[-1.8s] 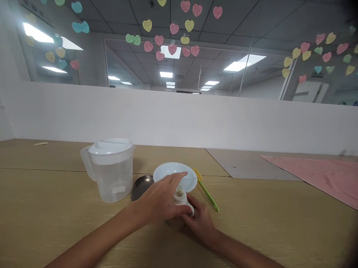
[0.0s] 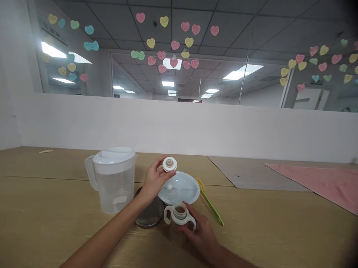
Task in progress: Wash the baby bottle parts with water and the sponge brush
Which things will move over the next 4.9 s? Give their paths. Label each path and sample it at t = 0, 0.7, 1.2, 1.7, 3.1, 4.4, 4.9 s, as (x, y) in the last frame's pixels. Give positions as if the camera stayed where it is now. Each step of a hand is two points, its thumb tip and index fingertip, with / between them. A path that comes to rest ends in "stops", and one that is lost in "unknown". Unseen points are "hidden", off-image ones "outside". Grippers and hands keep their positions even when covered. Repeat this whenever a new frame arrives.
white screw collar ring: (169, 165) (177, 187) (171, 178) (171, 183) (170, 191) (170, 195) (170, 195)
translucent silicone nipple: (169, 162) (178, 185) (174, 172) (169, 179) hidden hidden hidden
left hand: (175, 172)/(169, 158) (180, 195)/(180, 182) (176, 181)/(175, 172) (178, 186)/(172, 181) (175, 190)/(174, 189) (144, 150)/(147, 146) (91, 148)/(97, 157)

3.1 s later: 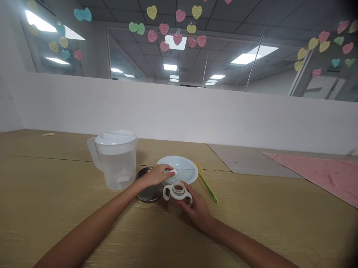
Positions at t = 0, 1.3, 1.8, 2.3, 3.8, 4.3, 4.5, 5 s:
clear plastic pitcher with white lid: (117, 159) (117, 159) (120, 160) hidden (125, 160) (119, 161) (116, 161) (116, 161)
left hand: (175, 172)/(175, 171) (145, 132)/(149, 129) (92, 130)/(99, 139) unknown
right hand: (179, 201)/(179, 183) (178, 201)/(179, 183) (179, 200)/(179, 182) (179, 200)/(179, 183) (178, 202)/(178, 184) (178, 202)/(179, 183) (184, 202)/(183, 184) (199, 183)/(198, 185)

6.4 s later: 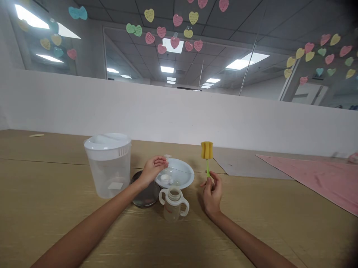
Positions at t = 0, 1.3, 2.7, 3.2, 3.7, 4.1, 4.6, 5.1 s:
thin straw with white weighted ball: (168, 165) (166, 161) (159, 156) (136, 188) hidden hidden hidden hidden
yellow sponge brush with green handle: (208, 165) (186, 173) (175, 182) (178, 179) (183, 175) stops
left hand: (169, 165)/(166, 161) (167, 158)/(170, 160) (164, 154)/(163, 153) (148, 172)/(143, 174) (171, 175)/(173, 167) (170, 176)/(170, 173) (169, 176)/(171, 171) (169, 176)/(165, 175)
right hand: (208, 180)/(210, 173) (191, 184)/(188, 185) (187, 191)/(184, 190) (188, 188)/(185, 188) (190, 185)/(188, 187) stops

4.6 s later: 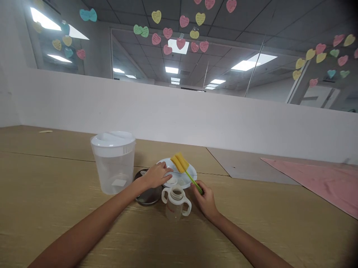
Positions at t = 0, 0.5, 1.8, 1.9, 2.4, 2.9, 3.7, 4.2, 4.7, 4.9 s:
clear dome bottle cap: hidden (165, 169) (161, 159) (157, 156) (148, 176) (148, 180) stops
left hand: (172, 175)/(174, 171) (172, 176)/(168, 174) (167, 160)/(166, 155) (159, 160)/(161, 152) (148, 178)/(154, 168) (150, 183)/(158, 165) (180, 183)/(182, 182) (175, 164)/(172, 160) (174, 160)/(174, 153) (174, 160)/(175, 152)
right hand: (192, 185)/(190, 187) (193, 185)/(191, 187) (191, 187)/(190, 187) (192, 186)/(191, 187) (192, 186)/(190, 187) (192, 185)/(190, 187) (195, 184)/(192, 187) (195, 183)/(192, 184) (195, 183)/(191, 180) (194, 183)/(191, 180)

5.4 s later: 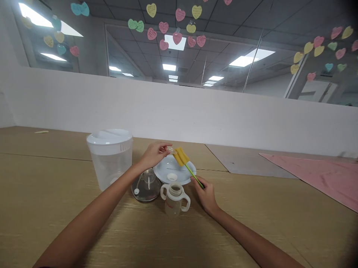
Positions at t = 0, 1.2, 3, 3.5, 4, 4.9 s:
white screw collar ring: (172, 177) (172, 177) hidden (167, 161) (168, 155) (152, 178)
translucent silicone nipple: (170, 150) (148, 190) stops
left hand: (170, 151)/(173, 146) (149, 183)/(149, 179) (177, 176)/(174, 180) (170, 155)/(173, 152) (168, 148)/(171, 148) (151, 189)/(153, 183)

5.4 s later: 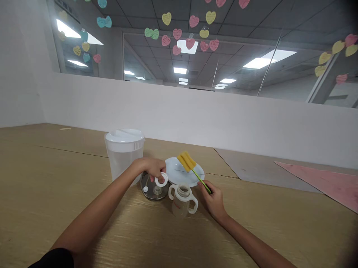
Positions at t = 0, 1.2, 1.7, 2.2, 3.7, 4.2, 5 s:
clear baby bottle with white handles: (182, 202) (182, 202) (182, 202) (182, 202) (166, 147) (170, 153) (176, 155)
white screw collar ring: (161, 179) (157, 189) stops
yellow sponge brush with green handle: (194, 172) (194, 172) (195, 172) (197, 172) (198, 152) (195, 158) (197, 157)
right hand: (200, 184)/(197, 185) (200, 185)/(197, 186) (201, 184)/(198, 185) (201, 183)/(198, 184) (211, 155)/(212, 161) (200, 159)/(198, 163) (205, 159)/(202, 163)

